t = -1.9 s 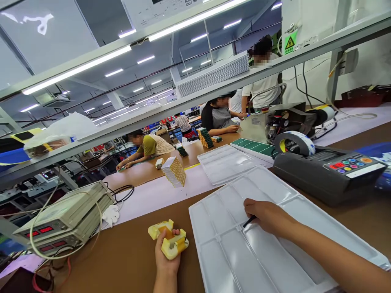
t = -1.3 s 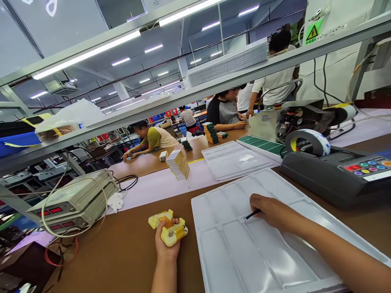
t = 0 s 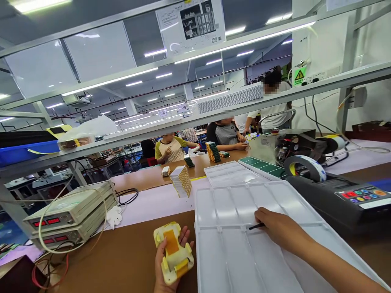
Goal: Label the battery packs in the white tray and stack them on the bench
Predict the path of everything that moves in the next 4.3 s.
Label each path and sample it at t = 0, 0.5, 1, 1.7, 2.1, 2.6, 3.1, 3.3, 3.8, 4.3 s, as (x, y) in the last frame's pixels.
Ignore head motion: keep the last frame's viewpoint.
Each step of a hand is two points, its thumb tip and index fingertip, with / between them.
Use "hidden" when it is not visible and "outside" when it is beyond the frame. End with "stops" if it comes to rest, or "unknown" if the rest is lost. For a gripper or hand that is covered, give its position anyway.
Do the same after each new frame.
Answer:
yellow plastic jig: (173, 251) (172, 248) (177, 250) (176, 246) (176, 244) (202, 241) (198, 240) (194, 235) stops
thin black pick tool: (257, 226) (226, 183) (231, 175) (234, 191) (277, 218) (309, 227) (388, 209) outside outside hidden
empty white plastic tray: (266, 240) (235, 193) (240, 180) (237, 178) (232, 174) stops
left hand: (169, 239)/(177, 228) (172, 237)/(175, 230) (176, 236)/(184, 234) (177, 235)/(179, 231) (174, 234)/(178, 225) (202, 230)/(202, 220) (198, 229)/(203, 223) (194, 228)/(198, 223) (191, 230)/(193, 220) (189, 229)/(193, 219)
right hand: (268, 224)/(264, 228) (230, 184)/(230, 184) (233, 176)/(234, 177) (234, 193)/(234, 192) (273, 220)/(277, 222) (315, 229)/(305, 221) (376, 205)/(368, 194) outside/(390, 188) outside unknown

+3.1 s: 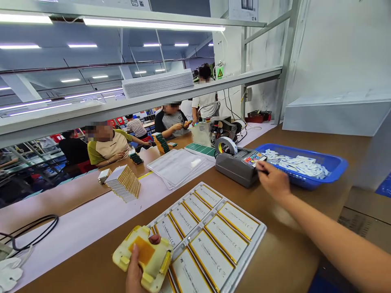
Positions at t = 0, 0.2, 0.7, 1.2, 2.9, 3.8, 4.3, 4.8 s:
yellow plastic jig: (144, 257) (139, 254) (137, 257) (139, 257) (138, 260) (138, 259) (139, 257) (136, 261)
thin black pick tool: (261, 169) (266, 162) (286, 173) hidden hidden hidden (263, 159) (243, 183)
adhesive tape strip: hidden hidden (265, 170) hidden (240, 221) stops
left hand: (142, 245)/(149, 234) (138, 246)/(143, 236) (134, 249)/(137, 236) (132, 250)/(137, 235) (134, 248)/(142, 236) (135, 247)/(143, 236) (137, 247)/(142, 235) (133, 251)/(141, 241)
right hand: (257, 168)/(254, 162) (265, 158)/(261, 155) (269, 164)/(266, 166) unknown

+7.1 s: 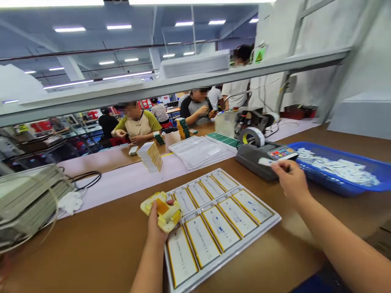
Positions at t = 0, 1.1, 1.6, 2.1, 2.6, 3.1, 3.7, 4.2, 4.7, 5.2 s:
yellow plastic jig: (161, 211) (162, 207) (161, 209) (163, 211) (148, 215) (152, 212) (157, 212) stops
thin black pick tool: hidden hidden (308, 164) (246, 200) (178, 240) (185, 242) (183, 234) (183, 234) (199, 215) (202, 223)
adhesive tape strip: hidden hidden (290, 163) (242, 176) (181, 254) (181, 255) (183, 255) (182, 255) (182, 252) (182, 252)
left hand: (158, 202)/(167, 200) (160, 199)/(165, 195) (158, 200)/(165, 196) (159, 202)/(167, 199) (140, 211)/(145, 204) (146, 206)/(153, 202) (151, 204)/(159, 201) stops

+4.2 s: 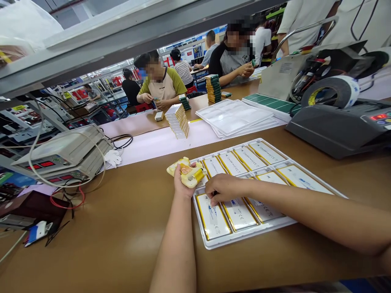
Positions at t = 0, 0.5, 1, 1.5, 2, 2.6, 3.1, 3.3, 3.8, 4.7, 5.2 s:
yellow plastic jig: (186, 173) (187, 172) (187, 171) (186, 170) (187, 169) (187, 169) (187, 168) (187, 168) (185, 168) (209, 166) (209, 169)
thin black pick tool: (213, 195) (232, 181) (236, 189) (254, 174) (273, 160) (288, 160) (295, 156) (297, 158) hidden hidden hidden
adhesive tape strip: (284, 184) (284, 184) (284, 184) (284, 184) (277, 180) (276, 186) stops
adhesive tape strip: (259, 203) (259, 203) (259, 203) (257, 193) (252, 193) stops
adhesive tape strip: (235, 208) (234, 199) (237, 206) (232, 201) stops
left hand: (180, 164)/(188, 161) (181, 163)/(189, 162) (181, 163)/(190, 161) (182, 162)/(190, 159) (182, 160)/(189, 157) (181, 161)/(189, 156) (182, 160)/(190, 156) (182, 161)/(190, 157) (183, 160)/(188, 155) (209, 156)/(213, 154) (212, 159)/(215, 160)
right hand: (212, 207)/(216, 201) (231, 193)/(234, 189) (236, 203)/(238, 197) (254, 188)/(256, 183) (271, 176)/(273, 172) (285, 173)/(287, 171) (296, 171)/(299, 166) (299, 173)/(301, 169) outside (322, 157)/(323, 160) (312, 162)/(307, 167)

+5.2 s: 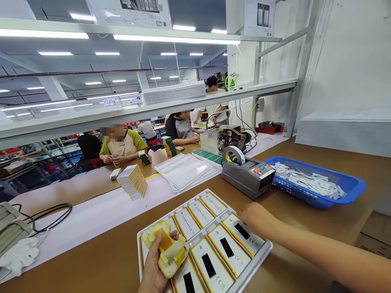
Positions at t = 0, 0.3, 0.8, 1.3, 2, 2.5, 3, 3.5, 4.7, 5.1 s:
yellow plastic jig: (166, 247) (163, 248) (167, 263) (164, 256) (163, 259) (158, 265) (144, 255) hidden (122, 244) (158, 243)
thin black pick tool: hidden hidden hidden (222, 199) hidden hidden (211, 208) (208, 213) (234, 229) hidden
yellow-edged battery pack: (243, 234) (241, 234) (165, 245) (161, 243) (159, 244) hidden hidden hidden hidden hidden
yellow-edged battery pack: (213, 203) (213, 203) (213, 203) (213, 203) (212, 204) (156, 250) (146, 244) hidden hidden (117, 273)
adhesive tape strip: (242, 231) (240, 231) (167, 241) (162, 239) (160, 241) hidden hidden hidden hidden hidden
left hand: (167, 233)/(172, 231) (163, 234)/(172, 232) (153, 237)/(167, 229) (147, 235)/(163, 226) (145, 237)/(162, 229) (135, 248)/(162, 233) (149, 244)/(148, 231) unknown
right hand: (246, 216)/(246, 220) (238, 225)/(241, 226) (168, 236)/(170, 236) (223, 194)/(223, 196) (209, 198)/(212, 199) (170, 227)/(175, 230) (211, 201)/(214, 206) (209, 208)/(210, 212) (234, 223)/(231, 221) (235, 223)/(233, 226)

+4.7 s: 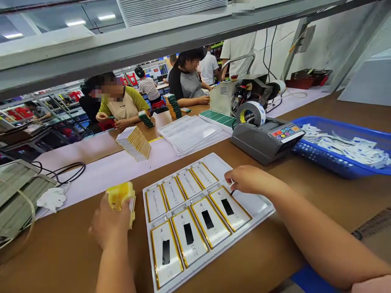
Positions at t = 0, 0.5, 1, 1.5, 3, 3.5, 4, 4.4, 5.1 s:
yellow plastic jig: (120, 201) (155, 201) (155, 204) (149, 214) (145, 218) (109, 215) (122, 218) (121, 214) (153, 204)
thin black pick tool: (233, 191) hidden hidden hidden (178, 183) (208, 189) (215, 210) (218, 211) hidden
yellow-edged battery pack: (230, 209) (230, 209) (229, 201) (154, 203) hidden hidden hidden hidden hidden
yellow-edged battery pack: (204, 175) (204, 175) (204, 175) (204, 175) (158, 202) (116, 207) hidden hidden (113, 226)
adhesive tape strip: (227, 207) (227, 207) (226, 199) (153, 201) hidden hidden hidden hidden hidden
left hand: (132, 197)/(113, 195) (151, 192)/(159, 187) (137, 196)/(158, 187) (130, 201)/(150, 190) (125, 206)/(148, 196) (116, 207)/(117, 197) (134, 212)/(115, 205) (128, 212)/(118, 207) (145, 196)/(157, 192)
right hand: (233, 186)/(231, 184) (235, 186)/(232, 188) (221, 194)/(227, 197) unknown

